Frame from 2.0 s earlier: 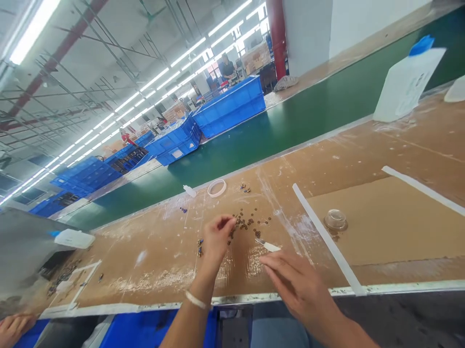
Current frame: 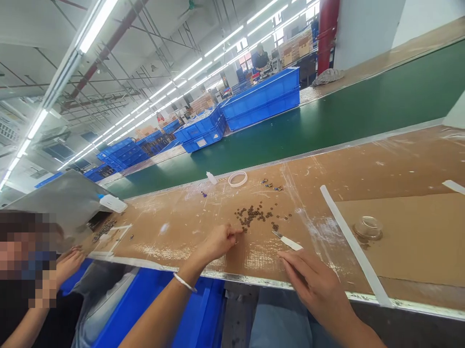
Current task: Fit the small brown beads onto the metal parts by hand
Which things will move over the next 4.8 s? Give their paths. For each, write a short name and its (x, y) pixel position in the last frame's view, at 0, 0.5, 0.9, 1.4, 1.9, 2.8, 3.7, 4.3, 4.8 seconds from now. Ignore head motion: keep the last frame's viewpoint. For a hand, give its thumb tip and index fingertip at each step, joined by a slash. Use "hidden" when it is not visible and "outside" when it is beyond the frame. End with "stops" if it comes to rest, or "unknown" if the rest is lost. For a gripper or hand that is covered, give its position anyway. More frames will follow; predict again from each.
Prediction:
small metal part: hidden hidden hidden (271, 239) (337, 225) (389, 208) (258, 236) (237, 237) (241, 237)
small brown bead: (244, 230) (240, 231) (247, 243) hidden hidden hidden hidden (247, 241) (247, 241)
thin wooden stick: (278, 252) (280, 253) (280, 252) (356, 248) (436, 225) (461, 226) (304, 241) (247, 247) (250, 242)
left hand: (231, 239)/(243, 232) (229, 246)/(239, 230) (242, 250)/(249, 242) (268, 238)/(265, 236) (334, 227)/(325, 224) (377, 205)/(374, 212) (254, 235)/(250, 235) (237, 237)/(236, 239) (239, 238)/(239, 240)
right hand: (287, 262)/(279, 255) (287, 262)/(279, 255) (288, 261)/(279, 255) (367, 264)/(354, 256) (455, 234)/(432, 227) outside/(438, 226) unknown

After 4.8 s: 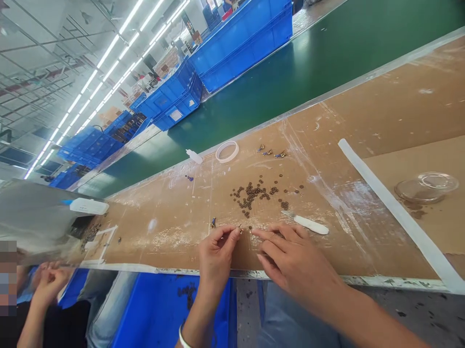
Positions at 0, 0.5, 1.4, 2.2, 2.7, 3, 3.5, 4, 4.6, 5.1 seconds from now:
small metal part: (240, 229) (248, 227) (250, 225) (257, 231) (265, 253) (270, 261) (273, 277) (268, 252) (280, 248) (271, 224)
small brown bead: (250, 228) (250, 227) (250, 226) (258, 240) (265, 253) (269, 261) (273, 275) (269, 252) (281, 248) hidden
thin wooden stick: (253, 232) hidden hidden (270, 230) (277, 257) (280, 266) (280, 266) (286, 253) (298, 251) (307, 236)
left hand: (239, 229)/(239, 230) (246, 227)/(248, 230) (248, 224)/(249, 227) (253, 232)/(250, 231) (261, 258)/(256, 251) (266, 265)/(263, 261) (252, 293)/(277, 296) (263, 260)/(261, 256) (279, 251)/(271, 247) (267, 216)/(261, 218)
right hand: (261, 250)/(260, 250) (272, 244)/(268, 246) (273, 241)/(272, 248) (281, 234)/(269, 236) (284, 260)/(273, 262) (289, 270)/(275, 271) (296, 269)/(281, 270) (299, 257)/(285, 257) (311, 256)/(295, 258) (319, 240)/(307, 244)

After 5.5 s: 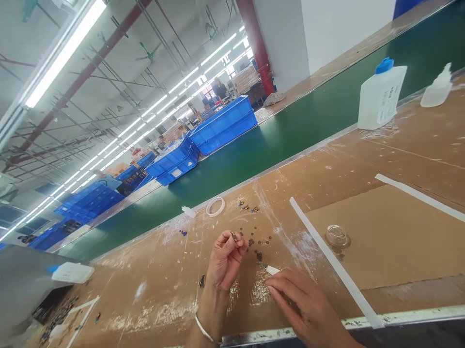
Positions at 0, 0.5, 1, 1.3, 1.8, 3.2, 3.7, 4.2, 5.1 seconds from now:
small metal part: (234, 236) (235, 218) (244, 203) stops
small metal part: (202, 281) (202, 281) (202, 281) (202, 281) (202, 281) (202, 281) (207, 280) (239, 273) (343, 220)
thin wooden stick: (266, 282) (267, 282) (267, 285) (265, 289) (269, 288) (267, 287) (268, 288) (296, 302) (417, 221)
left hand: (237, 238)/(233, 237) (237, 219)/(233, 222) (214, 234)/(214, 236) (206, 270)/(210, 271) (218, 252)/(224, 256) (235, 303)/(243, 297) (206, 281)/(208, 285) (238, 271)/(234, 268) (339, 219)/(340, 223)
right hand: (277, 287)/(268, 291) (277, 288)/(269, 293) (278, 293)/(269, 291) (275, 299)/(268, 295) (277, 293)/(270, 294) (276, 293)/(267, 293) (276, 295)/(269, 296) (308, 307)/(296, 309) (427, 225)/(411, 234)

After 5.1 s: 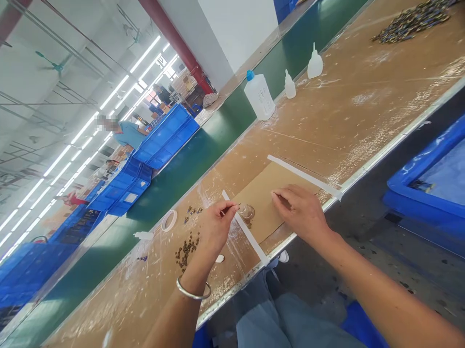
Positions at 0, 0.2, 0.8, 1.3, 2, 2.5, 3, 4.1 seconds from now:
small metal part: (239, 205) (241, 204) (241, 208) (178, 296) (185, 295) (189, 288) (191, 287) (192, 282)
thin wooden stick: (272, 191) (274, 190) (275, 191) (271, 209) (196, 290) hidden hidden hidden
left hand: (237, 206)/(239, 208) (238, 204)/(240, 206) (239, 208)/(240, 212) (178, 294)/(178, 297) (186, 295)/(186, 297) (190, 293)/(189, 294) (191, 292)/(192, 291) (192, 289)/(193, 290)
right hand: (275, 193)/(273, 200) (276, 192)/(273, 200) (279, 192)/(276, 200) (270, 211)/(272, 212) (201, 312)/(198, 310) (204, 301)/(202, 306) (205, 302)/(207, 309) (204, 299)/(206, 309)

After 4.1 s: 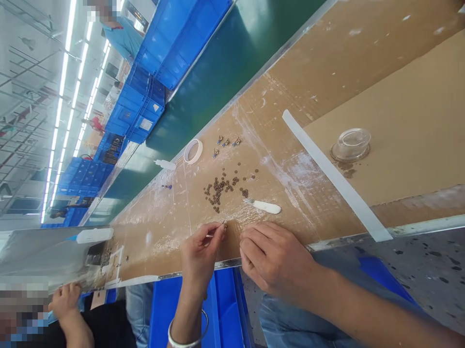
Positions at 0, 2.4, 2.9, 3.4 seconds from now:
left hand: (223, 229)/(224, 229) (173, 263)/(179, 254) (175, 265)/(181, 257) (124, 263)/(135, 258)

